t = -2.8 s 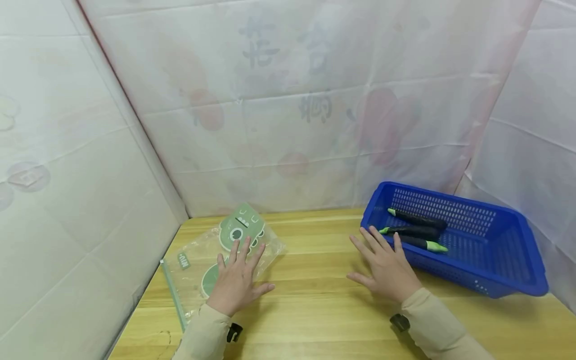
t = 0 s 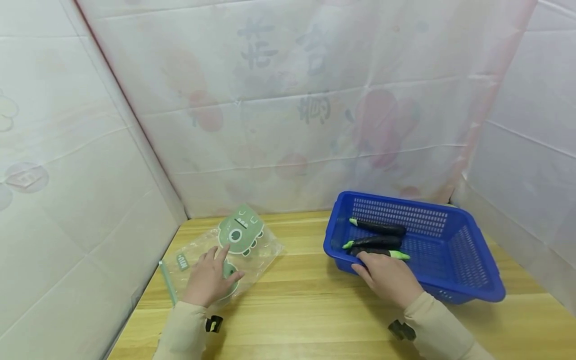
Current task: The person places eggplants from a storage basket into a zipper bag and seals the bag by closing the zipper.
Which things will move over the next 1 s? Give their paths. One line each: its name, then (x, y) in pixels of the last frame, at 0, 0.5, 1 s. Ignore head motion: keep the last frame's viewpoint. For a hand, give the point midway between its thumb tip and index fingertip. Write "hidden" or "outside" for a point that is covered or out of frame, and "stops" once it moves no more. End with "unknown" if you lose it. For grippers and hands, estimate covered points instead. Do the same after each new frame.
left hand: (242, 259) (234, 248) (221, 255)

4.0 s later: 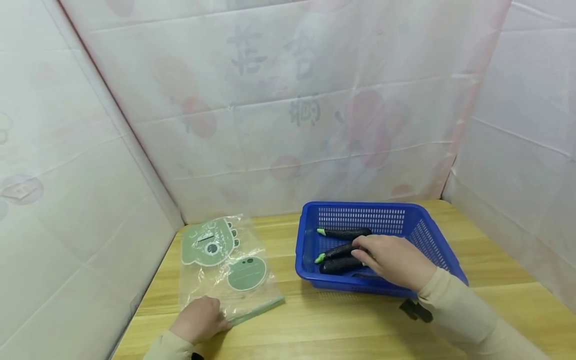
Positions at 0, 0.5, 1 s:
left hand: (230, 326) (250, 319) (261, 300)
right hand: (363, 254) (367, 244) (363, 232)

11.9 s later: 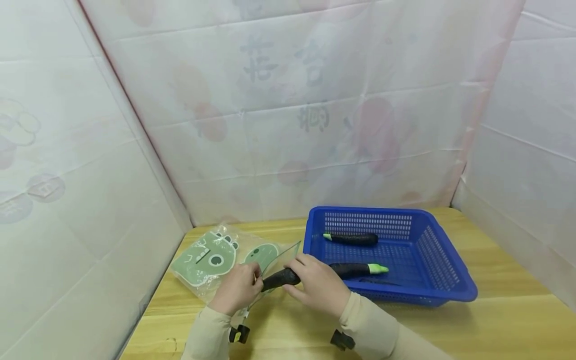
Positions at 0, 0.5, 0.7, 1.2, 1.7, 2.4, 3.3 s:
dark eggplant with green stem: (279, 279) (271, 287) (271, 288) (269, 292) (268, 294) (268, 299) (264, 296)
right hand: (291, 280) (286, 290) (286, 292) (285, 295) (284, 299) (282, 307) (276, 304)

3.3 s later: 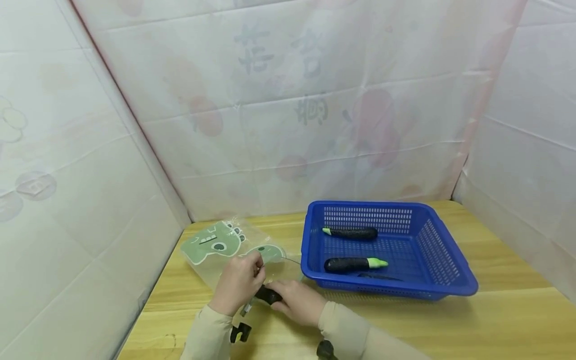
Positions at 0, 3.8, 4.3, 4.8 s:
dark eggplant with green stem: (263, 292) hidden hidden (248, 240)

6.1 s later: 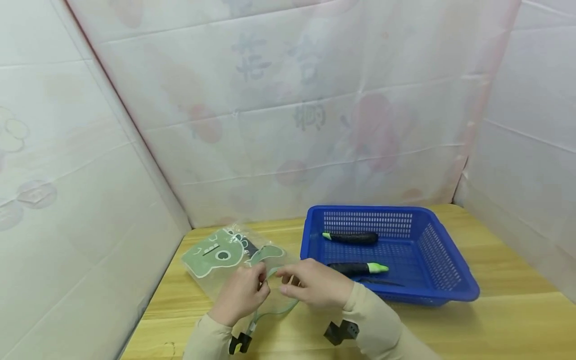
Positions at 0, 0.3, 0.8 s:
right hand: (283, 285) (297, 265) unknown

